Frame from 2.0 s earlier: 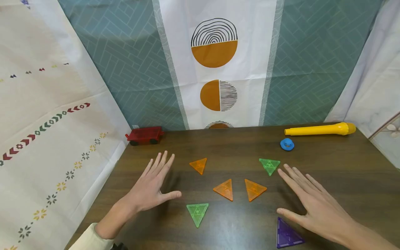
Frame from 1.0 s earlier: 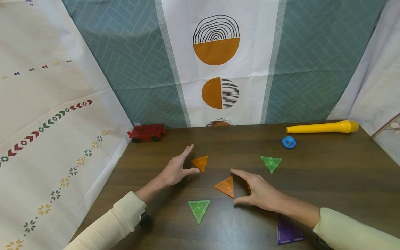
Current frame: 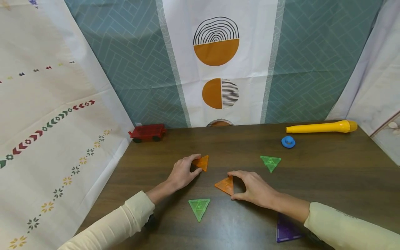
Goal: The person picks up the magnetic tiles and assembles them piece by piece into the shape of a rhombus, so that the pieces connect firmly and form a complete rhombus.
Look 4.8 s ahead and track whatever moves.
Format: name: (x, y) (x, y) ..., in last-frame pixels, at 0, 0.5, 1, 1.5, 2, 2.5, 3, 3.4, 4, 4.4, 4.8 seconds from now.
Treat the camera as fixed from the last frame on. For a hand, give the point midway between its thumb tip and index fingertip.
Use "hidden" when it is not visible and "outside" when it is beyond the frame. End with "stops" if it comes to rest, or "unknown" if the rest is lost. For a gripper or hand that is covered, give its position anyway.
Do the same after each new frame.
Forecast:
orange triangular magnetic tile: (202, 162) (203, 162) (201, 163) (205, 164) (209, 162) (216, 168) (221, 173) stops
left hand: (200, 163) (203, 163) (201, 163) (201, 161) (205, 161) (212, 168) (216, 174) (218, 173) (213, 170) (208, 173) (203, 185)

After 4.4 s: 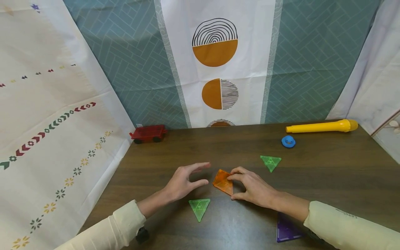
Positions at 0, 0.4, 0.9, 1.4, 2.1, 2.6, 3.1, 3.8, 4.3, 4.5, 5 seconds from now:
green triangular magnetic tile: (199, 208) (199, 208) (200, 207) (200, 208) (197, 203) (201, 196) (213, 193) (224, 189) stops
left hand: (208, 173) (203, 185) (205, 207) (204, 212) (201, 203) (200, 194) (210, 190) (221, 188) (218, 183) (216, 181) (213, 177)

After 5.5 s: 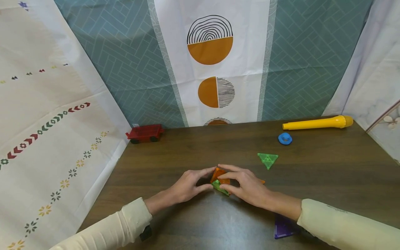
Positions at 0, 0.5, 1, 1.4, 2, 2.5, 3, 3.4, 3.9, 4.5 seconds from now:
left hand: (213, 178) (214, 180) (214, 181) (214, 181) (214, 174) (228, 171) (247, 188) (256, 199) (256, 210) (256, 210)
right hand: (217, 184) (216, 184) (218, 182) (219, 182) (230, 176) (251, 164) (267, 159) (267, 160) (264, 160) (263, 161)

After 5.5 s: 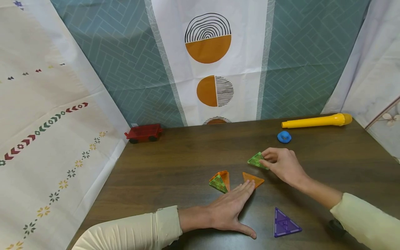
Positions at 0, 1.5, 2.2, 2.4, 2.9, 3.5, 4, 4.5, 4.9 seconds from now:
green triangular magnetic tile: (257, 160) (252, 170) stops
right hand: (259, 160) (254, 169) (253, 169) (253, 168) (261, 177) (275, 195) (276, 217) (275, 221) (275, 222)

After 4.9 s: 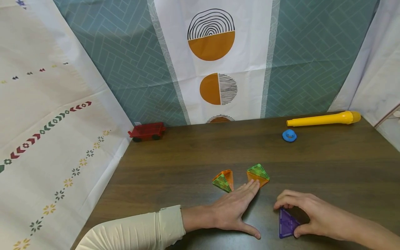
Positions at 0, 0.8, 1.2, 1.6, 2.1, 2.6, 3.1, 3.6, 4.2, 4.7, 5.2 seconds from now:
purple triangular magnetic tile: (287, 224) (284, 218) (278, 217) (270, 208) (264, 193) (262, 184) stops
right hand: (280, 223) (280, 213) (278, 214) (270, 205) (264, 190) (262, 181) (265, 171) (256, 178) (254, 182) (254, 181) (256, 177)

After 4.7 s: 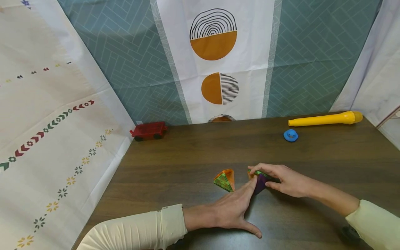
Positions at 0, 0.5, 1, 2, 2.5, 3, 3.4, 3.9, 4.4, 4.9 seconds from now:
orange triangular magnetic tile: (224, 172) (224, 172) (224, 172) (224, 172) (224, 172) (226, 172) (229, 173) (233, 174) stops
orange triangular magnetic tile: (231, 178) (231, 178) (231, 178) (231, 179) (231, 179) (232, 180) (235, 180) (240, 180) (243, 180) (243, 180)
green triangular magnetic tile: (223, 181) (223, 181) (223, 181) (224, 182) (224, 182) (226, 183) (229, 183) (233, 184) (238, 184) (238, 184)

